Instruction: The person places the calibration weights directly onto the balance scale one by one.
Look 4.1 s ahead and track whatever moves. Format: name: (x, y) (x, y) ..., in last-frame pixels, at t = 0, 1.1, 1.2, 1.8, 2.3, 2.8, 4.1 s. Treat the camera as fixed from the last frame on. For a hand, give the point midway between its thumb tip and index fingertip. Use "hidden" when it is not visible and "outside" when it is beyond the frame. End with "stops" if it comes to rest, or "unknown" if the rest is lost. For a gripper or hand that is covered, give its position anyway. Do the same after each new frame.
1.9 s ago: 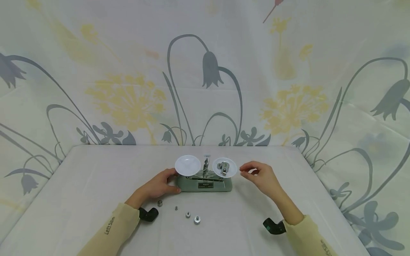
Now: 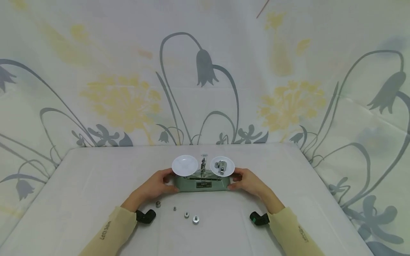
medium silver calibration weight: (158, 204) (158, 204) (158, 204) (158, 203) (158, 204) (159, 203) (162, 181)
left hand: (182, 180) (169, 191) (168, 195) (164, 205) (163, 205) (164, 204) (169, 182)

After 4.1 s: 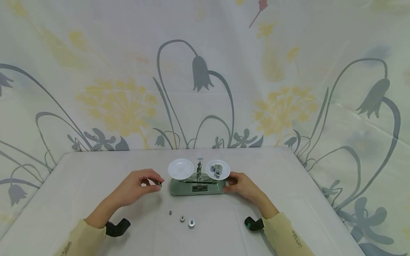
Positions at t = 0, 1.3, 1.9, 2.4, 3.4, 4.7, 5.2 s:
medium silver calibration weight: (158, 184) (177, 169) (182, 168) stops
left hand: (165, 185) (180, 171) (185, 168) (187, 169) (182, 169) (171, 191) (174, 201)

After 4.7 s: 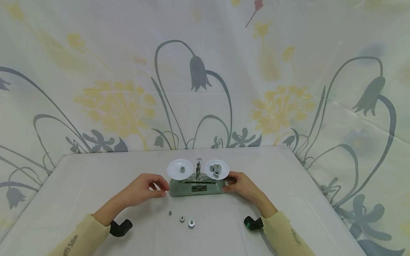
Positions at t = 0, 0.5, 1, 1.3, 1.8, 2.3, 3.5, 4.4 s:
tiny silver calibration weight: (170, 213) (170, 213) (170, 213) (170, 213) (170, 213) (170, 213) (170, 212) (166, 201)
left hand: (170, 191) (174, 201) (175, 209) (175, 212) (175, 213) (175, 212) (175, 211) (169, 201)

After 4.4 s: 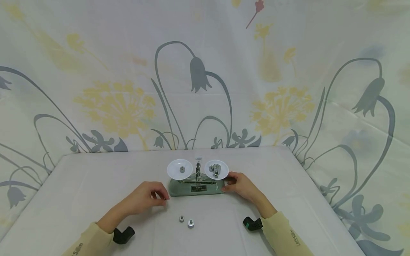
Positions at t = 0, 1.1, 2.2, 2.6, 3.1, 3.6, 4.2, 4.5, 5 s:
tiny silver calibration weight: (166, 201) (165, 179) (175, 172) (178, 171) stops
left hand: (169, 200) (169, 180) (179, 173) (182, 173) (184, 172) (184, 173) (181, 171) (175, 171) (160, 179)

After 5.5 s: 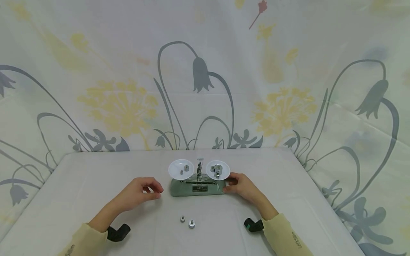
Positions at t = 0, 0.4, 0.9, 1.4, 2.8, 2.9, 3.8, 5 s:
medium silver calibration weight: (183, 219) (183, 219) (183, 219) (182, 218) (181, 216) (180, 214) (169, 200) (163, 173)
left hand: (164, 193) (173, 203) (182, 211) (187, 219) (185, 216) (184, 214) (174, 199) (167, 174)

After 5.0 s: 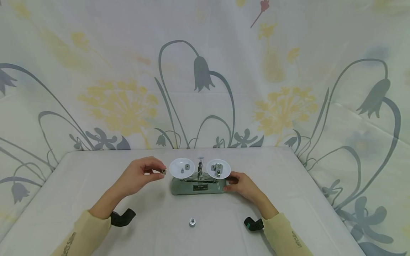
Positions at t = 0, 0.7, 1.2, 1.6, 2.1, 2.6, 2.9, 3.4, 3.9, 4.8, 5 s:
medium silver calibration weight: (163, 171) (174, 164) (177, 166) (179, 167) stops
left hand: (168, 172) (178, 165) (181, 166) (181, 168) (183, 170) (183, 169) (182, 168) (180, 172) (185, 190) (195, 215) (196, 220)

